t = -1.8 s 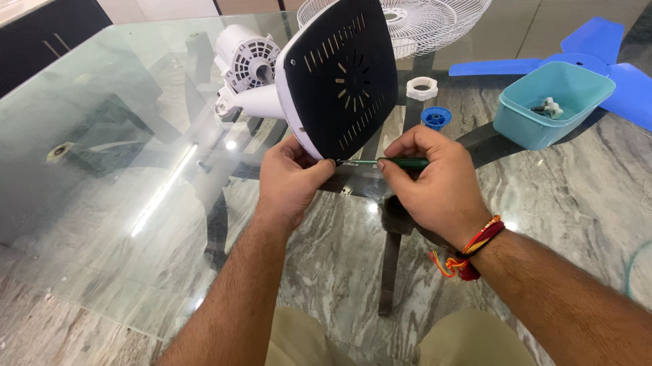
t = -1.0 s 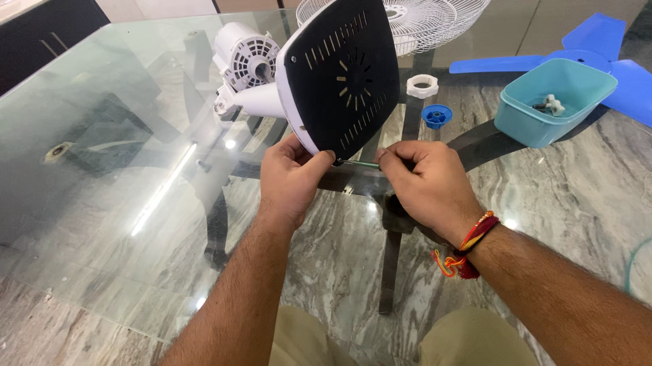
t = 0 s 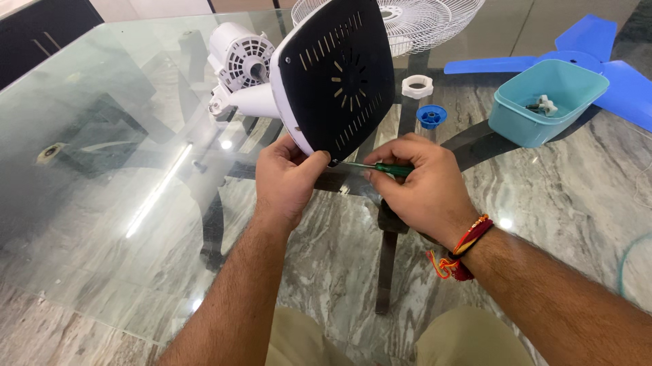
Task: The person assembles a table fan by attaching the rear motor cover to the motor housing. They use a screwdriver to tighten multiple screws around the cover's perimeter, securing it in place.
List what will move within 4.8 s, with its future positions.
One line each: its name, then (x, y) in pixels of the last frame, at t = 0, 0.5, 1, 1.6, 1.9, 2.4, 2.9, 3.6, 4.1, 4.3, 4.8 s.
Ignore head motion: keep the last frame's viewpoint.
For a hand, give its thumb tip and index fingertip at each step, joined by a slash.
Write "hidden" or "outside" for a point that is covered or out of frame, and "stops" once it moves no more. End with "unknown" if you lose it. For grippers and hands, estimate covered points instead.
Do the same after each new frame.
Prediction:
white table fan body with black base plate: (311, 82) (311, 81) (313, 79) (313, 79) (312, 79) (313, 79) (313, 79) (315, 80) (321, 80) (324, 81) (326, 82)
green-handled screwdriver: (382, 168) (385, 166) (387, 168) (389, 169) (387, 167) (388, 168) (388, 168) (413, 163) (444, 153) stops
small metal screw: (335, 162) (335, 162) (335, 162) (335, 162) (335, 162) (335, 162) (335, 162) (335, 162) (348, 164) (350, 165) (359, 158)
left hand: (324, 156)/(326, 143) (324, 155)/(326, 142) (326, 154)/(327, 140) (325, 156)/(327, 142) (326, 155)/(328, 141) (326, 156)/(328, 142) (326, 156)/(328, 143) (328, 159)/(329, 143) (337, 158)/(337, 147) stops
right hand: (367, 173)/(367, 164) (369, 173)/(372, 164) (367, 169)/(369, 165) (370, 168)/(373, 172) (371, 174)/(372, 167) (374, 168)/(375, 169) (374, 168)/(373, 167) (401, 167)/(400, 163) (353, 175)/(357, 163) (356, 173)/(355, 164) (365, 162)/(364, 154)

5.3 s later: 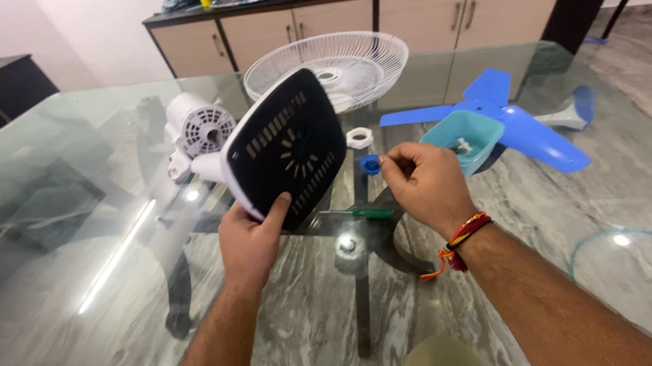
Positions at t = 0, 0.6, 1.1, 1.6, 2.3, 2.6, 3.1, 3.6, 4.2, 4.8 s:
white table fan body with black base plate: (267, 150) (266, 148) (272, 148) (270, 144) (280, 131) stops
green-handled screwdriver: (360, 213) (360, 213) (360, 213) (379, 183) (248, 130) (261, 135) (264, 134) (262, 137) (279, 138) (275, 132)
left hand: (285, 198)/(279, 201) (280, 187)/(273, 197) (277, 184)/(252, 191) (268, 177)/(201, 138) (274, 163)/(266, 136) (271, 159)/(265, 135) (273, 158)/(265, 134) (273, 158)/(266, 135) (269, 162)/(263, 138) (269, 164)/(261, 135)
right hand: (385, 165)/(389, 169) (450, 134)/(456, 132) (358, 202)/(365, 194) (374, 194)/(375, 184) (290, 157)/(302, 167) (296, 164)/(307, 172) (297, 166)/(306, 174) (297, 171)/(304, 177) (295, 155)/(301, 179) (286, 165)/(297, 179)

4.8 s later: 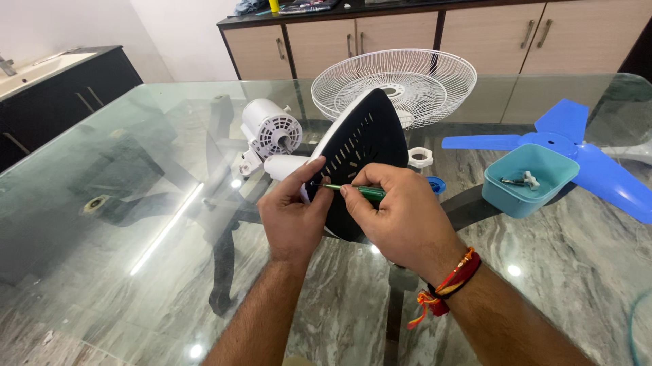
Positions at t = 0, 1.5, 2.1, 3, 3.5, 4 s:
green-handled screwdriver: (364, 191) (361, 190) (362, 193) (410, 179) hidden hidden
left hand: (325, 186)/(321, 159) (326, 187)/(322, 161) (326, 185)/(321, 160) (326, 185)/(321, 161) (323, 187)/(307, 155) (332, 186)/(319, 154)
right hand: (345, 193)/(353, 206) (342, 190)/(352, 197) (342, 184)/(349, 203) (399, 173)/(400, 180) (404, 208)/(408, 181) (325, 192)/(330, 177)

